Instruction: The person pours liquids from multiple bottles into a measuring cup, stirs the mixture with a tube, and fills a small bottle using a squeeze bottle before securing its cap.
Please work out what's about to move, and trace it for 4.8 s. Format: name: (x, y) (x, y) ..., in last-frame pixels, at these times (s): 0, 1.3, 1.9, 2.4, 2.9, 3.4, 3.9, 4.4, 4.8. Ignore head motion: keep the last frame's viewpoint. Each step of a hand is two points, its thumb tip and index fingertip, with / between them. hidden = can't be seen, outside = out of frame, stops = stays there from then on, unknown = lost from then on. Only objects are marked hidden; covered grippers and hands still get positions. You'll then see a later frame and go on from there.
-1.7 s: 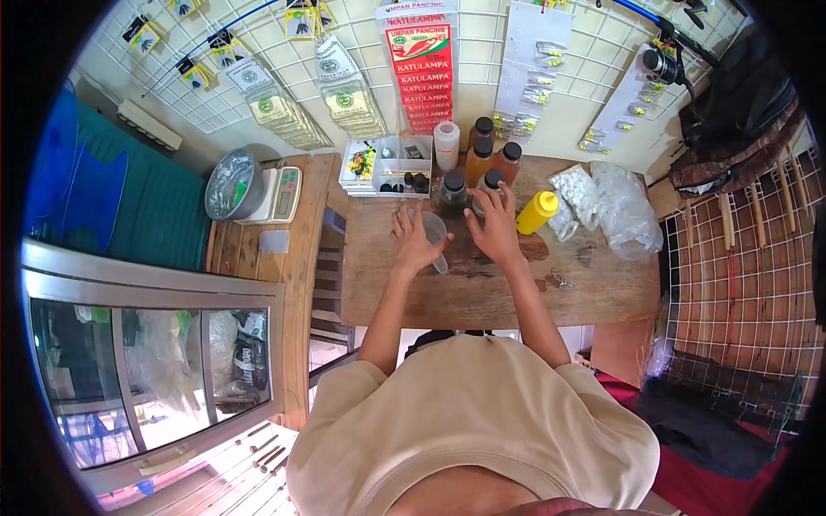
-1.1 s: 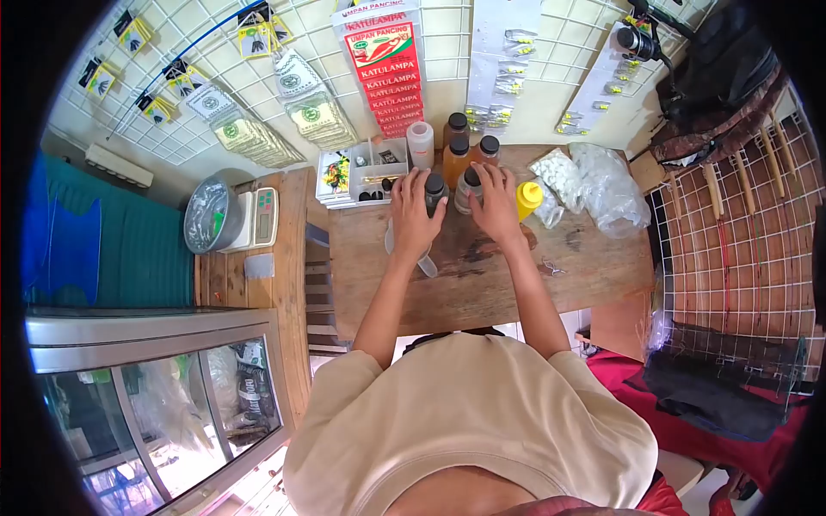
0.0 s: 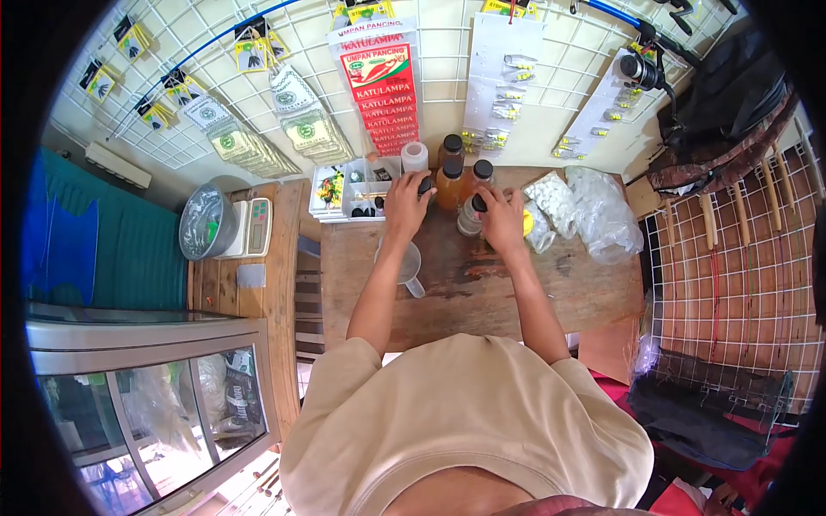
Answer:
reddish-brown bottle: (480, 178) (474, 187) (481, 163) (455, 222) (451, 233) (448, 235) (448, 233) stops
black bottle cap: (483, 169) (480, 173) (494, 146) (461, 201) (454, 217) stops
translucent measuring cup: (401, 262) (401, 262) (401, 262) (401, 262) (401, 262) (418, 253) (410, 255) stops
left hand: (433, 192)/(426, 172) (454, 190)/(454, 167) (485, 179)/(476, 139) (456, 229)/(447, 195) (425, 268)/(412, 232) (435, 266)/(432, 230) (449, 239)/(449, 206) stops
right hand: (480, 214)/(479, 189) (476, 186)/(480, 167) (494, 163)/(491, 129) (461, 216)/(456, 187) (452, 230)/(450, 207) (447, 227)/(458, 205) (451, 228)/(457, 208) (455, 230)/(455, 203) (458, 232)/(448, 210)

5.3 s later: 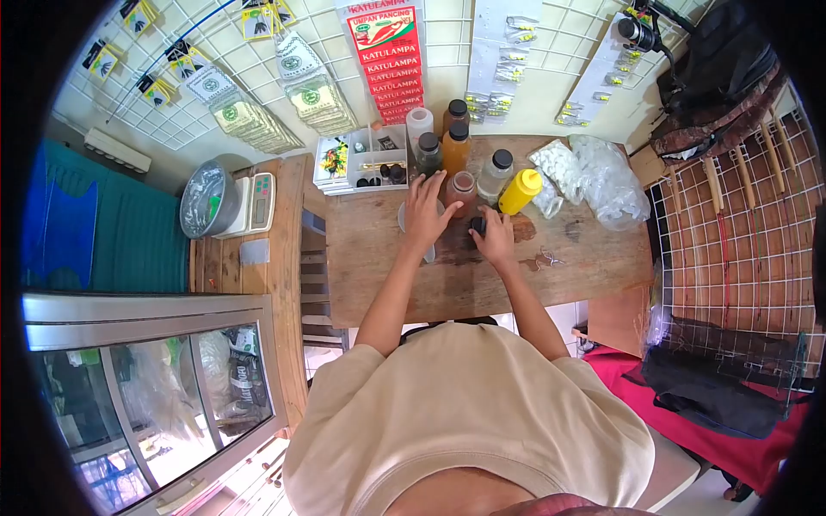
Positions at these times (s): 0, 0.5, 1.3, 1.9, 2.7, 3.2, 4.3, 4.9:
reddish-brown bottle: (461, 195) (459, 197) (457, 201) (452, 210) (451, 215) (450, 215) (459, 194) (461, 200)
left hand: (462, 206)/(444, 171) (443, 236)/(409, 198) (436, 237)/(404, 198) (436, 238)/(405, 197) unknown
right hand: (474, 229)/(482, 204) (454, 217)/(483, 185) (447, 211)/(461, 175) (453, 225)/(450, 187) (457, 233)/(446, 194) (456, 234)/(444, 196) (445, 198)/(466, 171) (471, 235)/(488, 206)

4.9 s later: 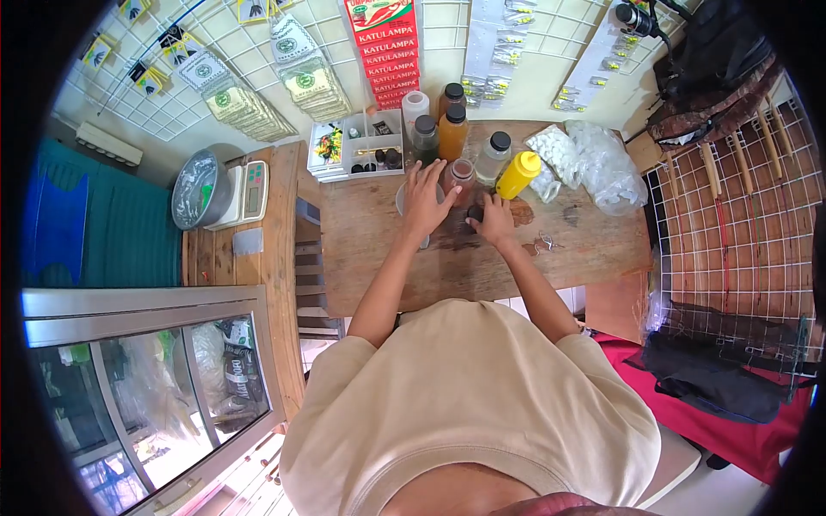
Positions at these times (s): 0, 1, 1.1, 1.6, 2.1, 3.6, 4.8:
clear bottle: (493, 159) (493, 159) (493, 159) (493, 159) (493, 159) hidden (467, 201)
reddish-brown bottle: (460, 182) (460, 183) (459, 184) (459, 185) (458, 185) (453, 159) (451, 158)
black bottle cap: (475, 213) (462, 169) (462, 170) (463, 167) (463, 167) (455, 141) (455, 141)
black bottle cap: (501, 141) (501, 141) (501, 141) (501, 141) (501, 141) hidden (475, 186)
left hand: (458, 190)/(443, 163) (461, 188)/(448, 163) (461, 190)/(448, 165) (462, 190)/(448, 165) (461, 190)/(448, 166) (448, 170)/(443, 146) (465, 211)/(461, 179)
right hand: (468, 219)/(486, 190) (470, 176)/(456, 157) (473, 176)/(454, 160) (465, 175)/(458, 154) (472, 177)/(472, 160) (459, 151)/(465, 120) (465, 198)/(474, 174)

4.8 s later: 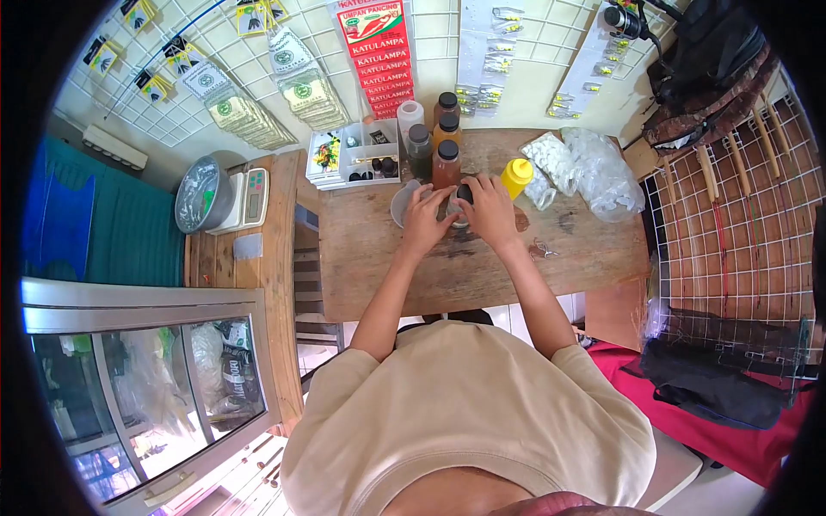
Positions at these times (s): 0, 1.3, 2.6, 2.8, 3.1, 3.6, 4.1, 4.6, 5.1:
black bottle cap: (466, 193) (485, 184) hidden hidden hidden hidden (473, 232) stops
left hand: (457, 218)/(453, 187) (461, 217)/(452, 189) (430, 228)/(388, 195) (429, 229)/(392, 195) stops
right hand: (457, 205)/(465, 182) (479, 199)/(480, 165) (450, 216)/(472, 181) (447, 215)/(463, 180) (444, 218)/(450, 179) (448, 221)/(448, 183) (451, 224)/(445, 185) (451, 223)/(443, 186) (448, 206)/(460, 170)

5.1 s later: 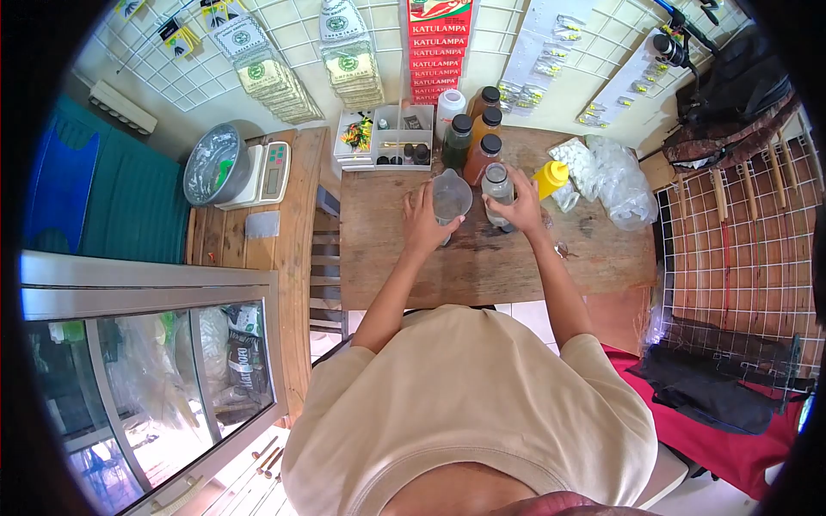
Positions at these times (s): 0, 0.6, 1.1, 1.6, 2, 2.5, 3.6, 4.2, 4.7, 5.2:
black bottle cap: (507, 228) (507, 226) (506, 224) (522, 181) (507, 181) stops
left hand: (459, 220)/(430, 181) (468, 213)/(439, 177) (502, 203)/(486, 172) (499, 200)/(490, 172) stops
right hand: (485, 200)/(501, 166) (482, 201)/(505, 171) (498, 231)/(512, 208) (515, 192)/(526, 173) (508, 188)/(503, 167) (509, 189)/(493, 176) (507, 192)/(501, 169) (503, 191)/(503, 170) (501, 201)/(512, 181) (499, 189)/(506, 171)

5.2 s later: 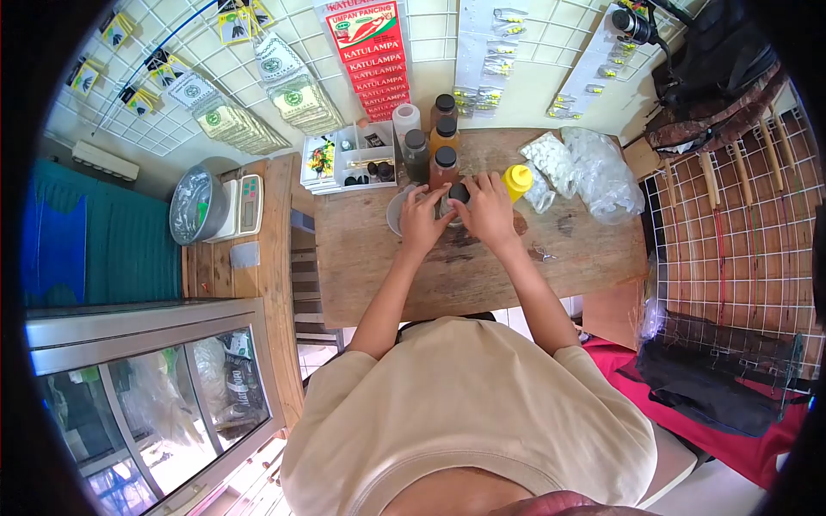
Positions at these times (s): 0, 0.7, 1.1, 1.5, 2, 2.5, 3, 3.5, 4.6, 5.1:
clear bottle: (456, 208) (457, 207) (464, 192) (469, 183) stops
black bottle cap: (460, 193) (462, 193) (469, 173) (476, 164) stops
thin clear stirring tube: hidden hidden hidden hidden hidden hidden hidden (362, 158) (464, 197) (466, 214)
left hand: (457, 213)/(448, 185) (458, 217)/(451, 182) (446, 194)/(437, 158) (442, 196)/(437, 162) (381, 214)/(384, 206) (348, 208)/(347, 192) (344, 180)/(342, 164) (343, 172)/(339, 155) (422, 237)/(385, 197) (423, 238)/(380, 219)
right hand: (456, 203)/(462, 183) (464, 207)/(465, 183) (472, 186)/(473, 163) (472, 175)/(478, 150) (430, 211)/(433, 204) (380, 200)/(385, 175) (364, 166)/(367, 143) (356, 156)/(360, 151) (454, 200)/(452, 196) (454, 221)/(453, 217)

